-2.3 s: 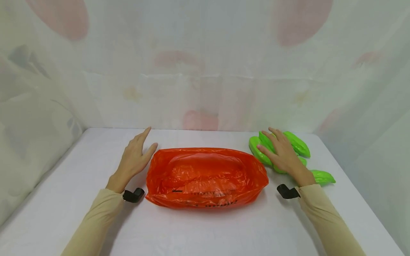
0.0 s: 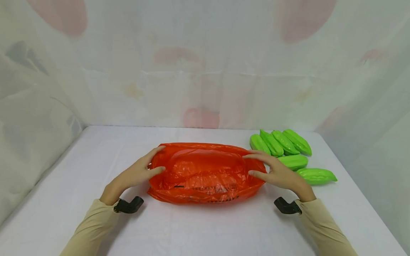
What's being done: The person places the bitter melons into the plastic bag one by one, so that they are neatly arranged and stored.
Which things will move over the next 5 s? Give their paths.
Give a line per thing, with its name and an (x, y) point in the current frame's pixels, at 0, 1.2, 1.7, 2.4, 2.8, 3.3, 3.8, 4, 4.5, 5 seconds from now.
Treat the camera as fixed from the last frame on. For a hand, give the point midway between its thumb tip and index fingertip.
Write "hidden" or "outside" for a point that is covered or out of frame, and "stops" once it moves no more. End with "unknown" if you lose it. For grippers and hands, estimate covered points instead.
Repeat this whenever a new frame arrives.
left hand: (160, 158) (160, 162) (162, 167) stops
right hand: (243, 166) (241, 164) (241, 164) (244, 160) (253, 154) (258, 151) (256, 147) (255, 145) (252, 145) (252, 147)

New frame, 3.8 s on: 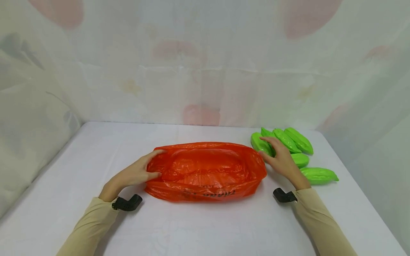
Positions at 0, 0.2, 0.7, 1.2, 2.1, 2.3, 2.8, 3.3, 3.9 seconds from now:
green bitter melon: (261, 145) (261, 145) (261, 145) (260, 147) (259, 145) (260, 144) (261, 141) (261, 139) (255, 140)
right hand: (256, 145) (255, 143) (252, 143) (252, 145) (254, 144) (254, 143) (256, 139) (254, 135) (247, 134)

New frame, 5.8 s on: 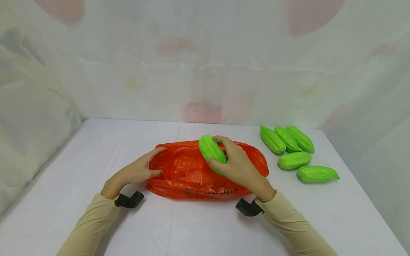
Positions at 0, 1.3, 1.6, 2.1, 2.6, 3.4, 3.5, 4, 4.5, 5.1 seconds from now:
green bitter melon: (213, 154) (193, 165) (191, 166) (186, 165) (180, 166) stops
right hand: (206, 150) (188, 162) (185, 163) (181, 160) (178, 162) (176, 170) (178, 169) (189, 170) (201, 167) (216, 165)

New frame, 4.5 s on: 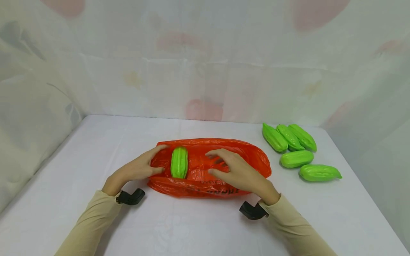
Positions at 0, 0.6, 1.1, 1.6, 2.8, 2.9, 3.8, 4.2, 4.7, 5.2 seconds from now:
green bitter melon: (297, 159) (297, 159) (297, 159) (297, 159) (297, 159) (297, 159) (296, 158) (293, 158) (291, 159) (289, 155)
right hand: (203, 165) (218, 163) (237, 158) (253, 154) (276, 153) (278, 153) (288, 160) (287, 159) (284, 160) (282, 155)

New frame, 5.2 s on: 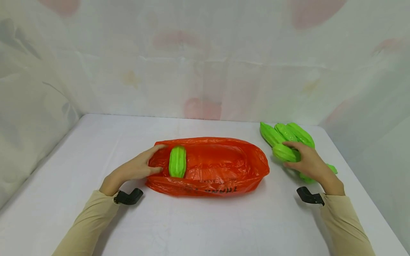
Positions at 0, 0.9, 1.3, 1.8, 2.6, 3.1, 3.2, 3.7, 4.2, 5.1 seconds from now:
green bitter melon: (287, 154) (282, 147) (280, 147) (276, 147) (269, 149) (254, 147) (251, 147) (234, 147) (221, 150) (201, 156)
right hand: (280, 154) (276, 148) (273, 147) (270, 147) (262, 149) (247, 147) (243, 147) (226, 147) (212, 150) (193, 156)

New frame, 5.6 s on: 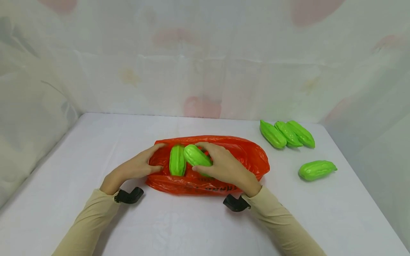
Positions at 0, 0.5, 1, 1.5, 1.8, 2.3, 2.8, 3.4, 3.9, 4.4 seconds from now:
right hand: (190, 158) (189, 157) (191, 154) (188, 164) (186, 164) (187, 163) (191, 159) (199, 156) (211, 161) (225, 161)

